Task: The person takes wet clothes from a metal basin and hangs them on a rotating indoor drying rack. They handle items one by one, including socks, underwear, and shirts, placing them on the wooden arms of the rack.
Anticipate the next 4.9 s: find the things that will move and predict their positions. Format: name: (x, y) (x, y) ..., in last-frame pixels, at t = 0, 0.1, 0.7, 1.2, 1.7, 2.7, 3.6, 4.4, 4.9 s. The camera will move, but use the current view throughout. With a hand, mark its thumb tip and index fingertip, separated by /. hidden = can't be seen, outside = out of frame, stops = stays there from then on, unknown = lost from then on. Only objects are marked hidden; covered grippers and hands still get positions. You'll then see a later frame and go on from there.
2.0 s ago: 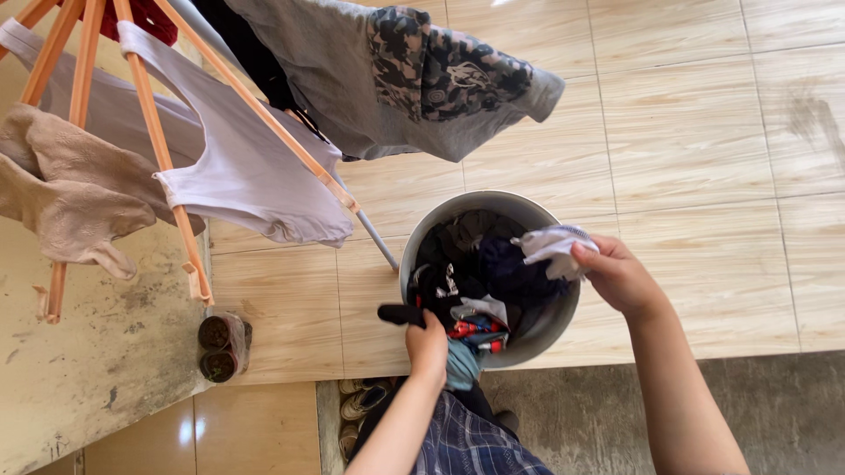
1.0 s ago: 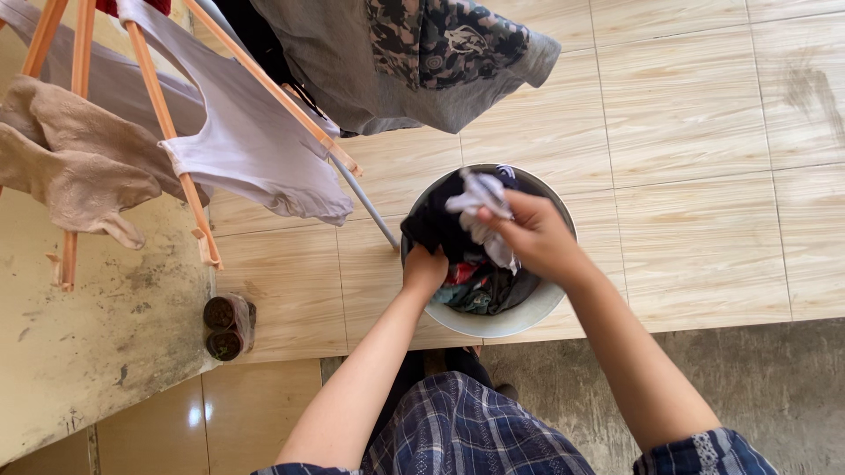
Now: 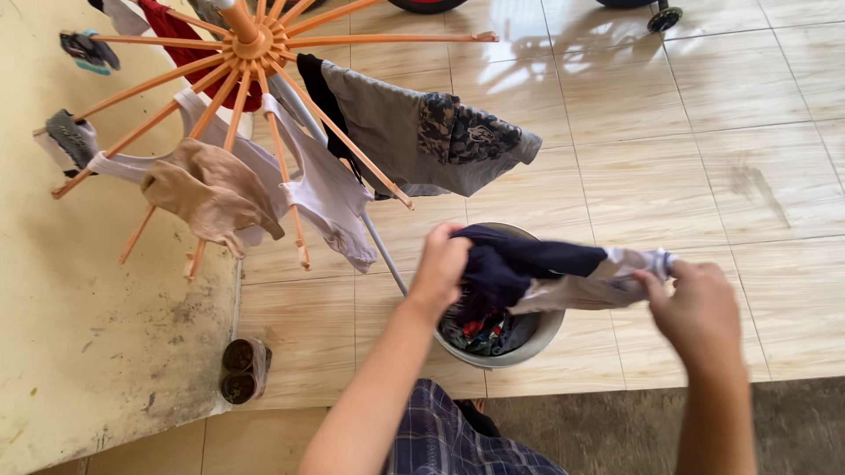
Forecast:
navy and white striped shirt: (535, 270) (532, 268) (528, 325) (504, 353) (456, 366) (556, 387) (555, 335) (451, 363) (485, 326)
left hand: (467, 242)/(471, 230) (497, 233)/(497, 218) (478, 412)/(463, 319) (437, 291)/(446, 296) (448, 406)/(454, 358) (513, 382)/(534, 340) (432, 398)/(425, 363) (466, 312)/(456, 316) (443, 329)/(445, 307)
right hand: (634, 276)/(655, 278) (605, 295)/(647, 299) (572, 262)/(560, 249) (577, 326)/(633, 333) (481, 375)/(497, 367) (755, 422)/(713, 428) (799, 256)/(772, 276) (494, 356)/(483, 340) (538, 309)/(529, 304)

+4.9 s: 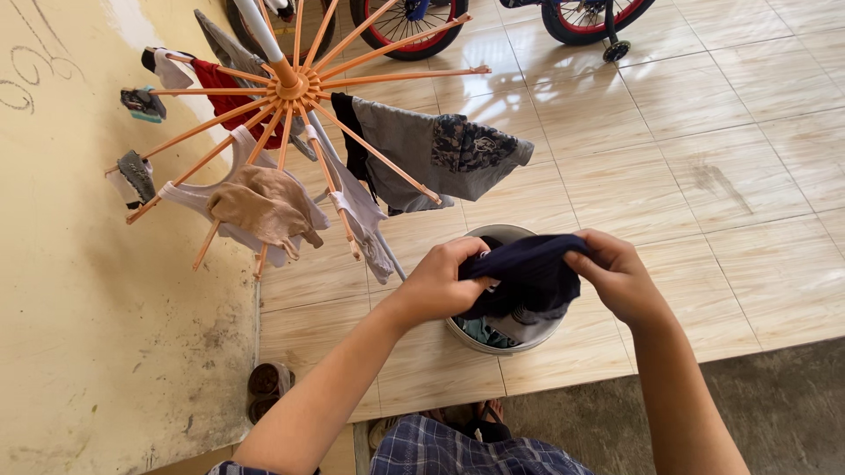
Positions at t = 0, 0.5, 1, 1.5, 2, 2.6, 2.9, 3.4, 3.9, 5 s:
navy and white striped shirt: (524, 280) (480, 305) (464, 290) (439, 290) (462, 281) (450, 274) (475, 301) (546, 290) (609, 266) (491, 287)
left hand: (492, 281)/(490, 266) (500, 265)/(508, 270) (471, 243)/(481, 258) (400, 230)/(415, 232) (455, 255)/(463, 231) (432, 249)/(425, 255) (492, 249)/(505, 261) (484, 322)/(487, 317) (544, 319)/(538, 298) (443, 179)/(449, 176)
right hand: (565, 262)/(555, 261) (517, 290)/(530, 278) (506, 294)/(512, 275) (476, 358)/(486, 355) (467, 302)/(456, 309) (646, 248)/(664, 235) (491, 313)/(504, 267) (598, 219)/(598, 210) (682, 188)/(655, 171) (533, 343)/(569, 340)

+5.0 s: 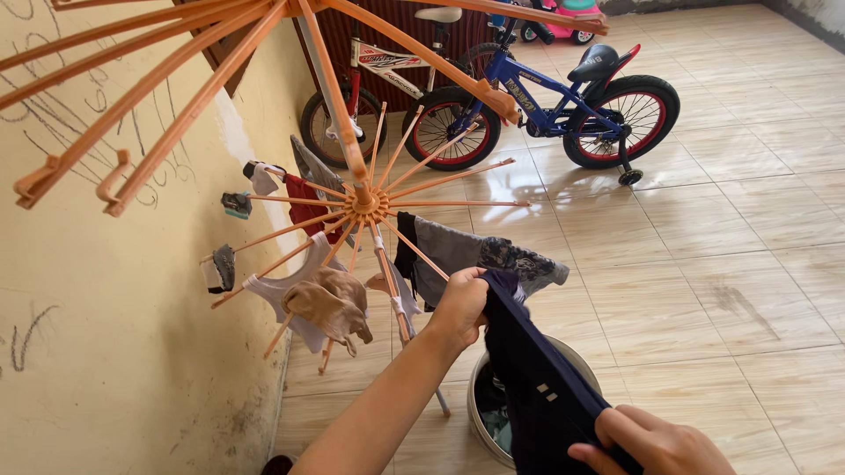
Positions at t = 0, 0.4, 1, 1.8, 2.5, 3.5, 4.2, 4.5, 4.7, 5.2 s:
navy and white striped shirt: (544, 389) (527, 382) (598, 303) (761, 93) (586, 74) outside (592, 37) outside (455, 1) outside
left hand: (497, 281)/(503, 278) (493, 297)/(491, 274) (541, 242)/(520, 230) (658, 74)/(633, 5) outside outside outside outside outside outside
right hand: (588, 453)/(625, 453) (602, 377)/(622, 406) (633, 275)/(701, 239) (833, 94)/outside (686, 45)/(665, 65) (745, 4)/(677, 28) (828, 50)/(826, 37) outside outside outside

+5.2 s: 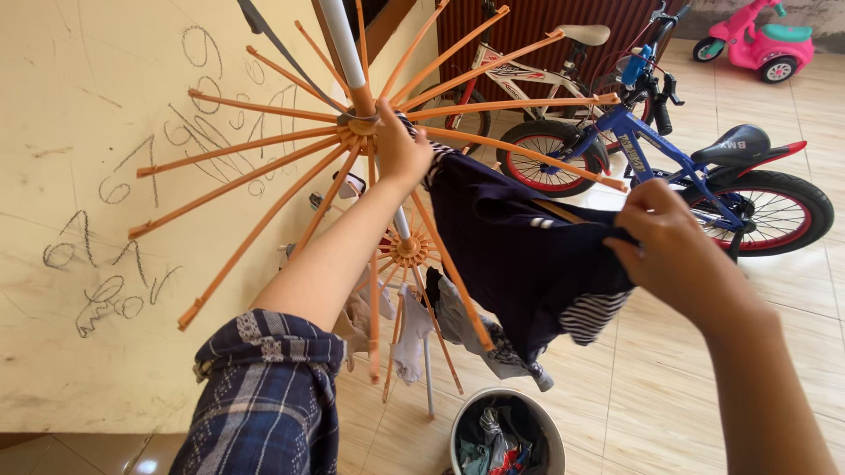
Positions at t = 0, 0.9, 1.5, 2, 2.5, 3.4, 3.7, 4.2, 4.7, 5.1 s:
navy and white striped shirt: (522, 257) (484, 259) (410, 243) (348, 290) (355, 285) (333, 274) (329, 287) (332, 298) stops
gray and black shirt with red print: (507, 455) (507, 455) (507, 455) (507, 455) (507, 455) (507, 455) (507, 455) (460, 457) (471, 446) (528, 452)
orange rotating drying rack: (401, 224) (401, 224) (352, 249) (375, 252) (367, 243) (382, 234) stops
left hand: (421, 124)/(379, 92) (490, 241)/(478, 209) (477, 393)/(462, 381) (364, 448)/(334, 427) (332, 413)/(330, 410) (263, 390)/(239, 381) (292, 388)/(247, 388) outside outside (523, 458)/(492, 450)
right hand: (605, 244)/(616, 227) (518, 273)/(522, 245) (453, 309)/(468, 274) (278, 439)/(266, 389) (356, 410)/(334, 399) (389, 346)/(385, 336) (459, 403)/(455, 396) (474, 447)/(450, 437) (470, 430)/(468, 429) (497, 418)/(496, 424)

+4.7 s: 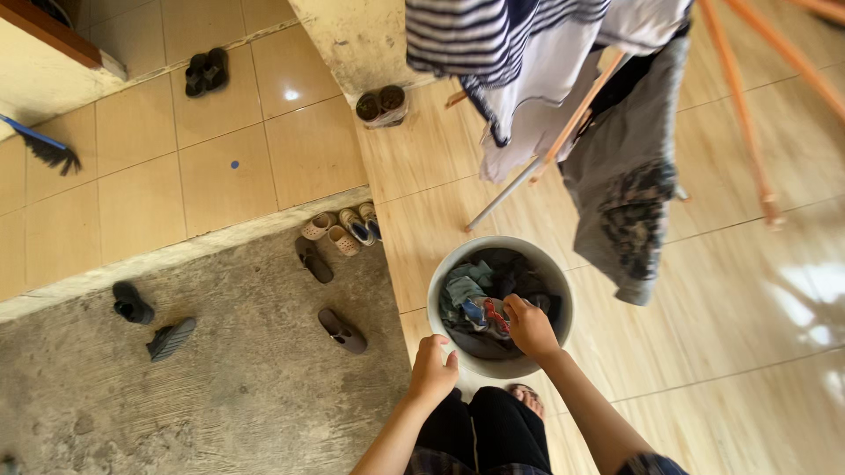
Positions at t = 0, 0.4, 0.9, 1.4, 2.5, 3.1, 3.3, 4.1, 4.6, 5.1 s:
gray and black shirt with red print: (494, 317) (567, 387) (651, 401) outside outside (513, 427) (588, 406) (577, 395) (624, 304) (441, 462)
left hand: (456, 351)/(444, 337) (546, 382)/(518, 339) (533, 326)/(558, 316) (643, 405)/(554, 351) (505, 402)/(476, 354) outside/(720, 421) (761, 445)/(709, 401) (528, 334)/(519, 372) (421, 326)/(427, 314) (580, 369)/(557, 348)
right hand: (508, 307)/(507, 304) (581, 316)/(571, 320) (798, 400)/(765, 351) (745, 416)/(711, 385) (718, 369)/(723, 330) (536, 338)/(529, 332) (488, 284)/(481, 275) (730, 321)/(700, 322) outside (532, 360)/(537, 380)

